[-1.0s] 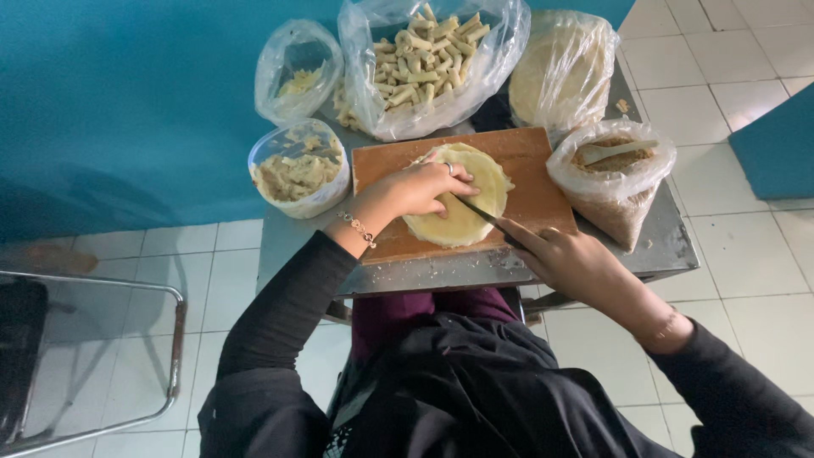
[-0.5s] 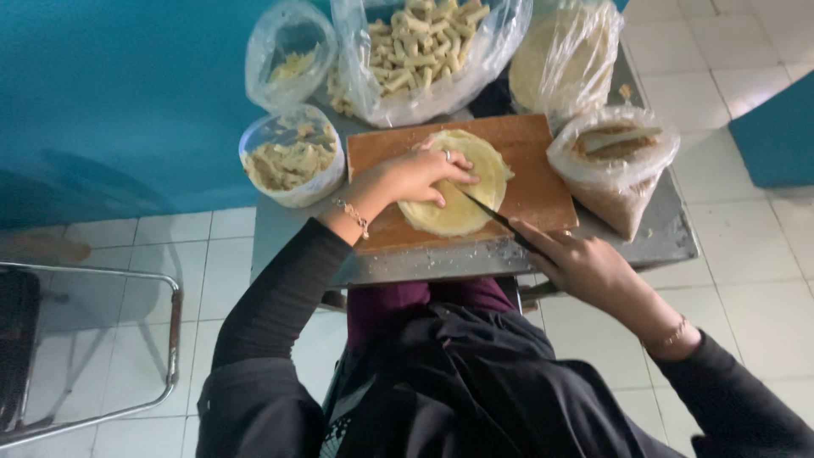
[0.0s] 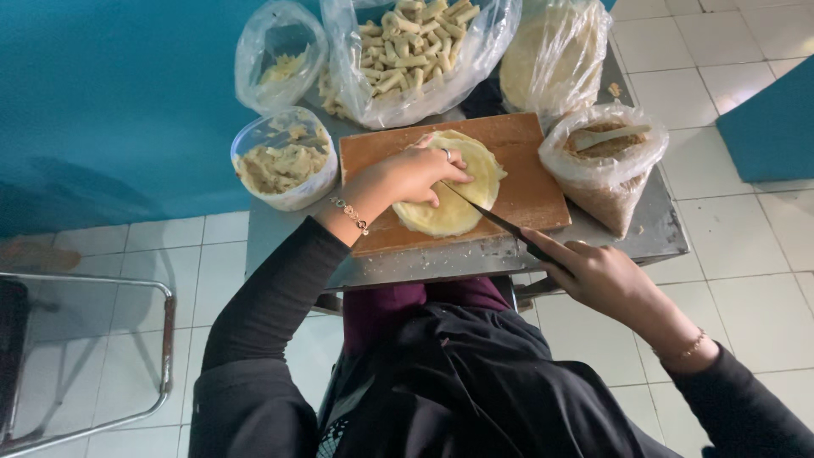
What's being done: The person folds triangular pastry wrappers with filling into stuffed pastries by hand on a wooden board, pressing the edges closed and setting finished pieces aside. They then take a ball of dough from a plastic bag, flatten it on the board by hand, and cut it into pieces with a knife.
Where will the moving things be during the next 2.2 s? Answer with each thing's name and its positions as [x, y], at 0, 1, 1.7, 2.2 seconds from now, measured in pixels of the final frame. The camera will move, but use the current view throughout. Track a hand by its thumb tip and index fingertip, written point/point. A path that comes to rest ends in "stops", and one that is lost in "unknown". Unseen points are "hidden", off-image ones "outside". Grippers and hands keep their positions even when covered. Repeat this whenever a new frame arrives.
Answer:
black kitchen knife: [506, 226] [514, 238] [478, 215] [498, 201]
left hand: [434, 210]/[471, 184] [442, 213]/[434, 194] [398, 185]/[396, 186] [426, 201]/[412, 176]
right hand: [541, 270]/[524, 224] [536, 269]/[524, 226] [499, 254]/[491, 208] [516, 233]/[504, 188]

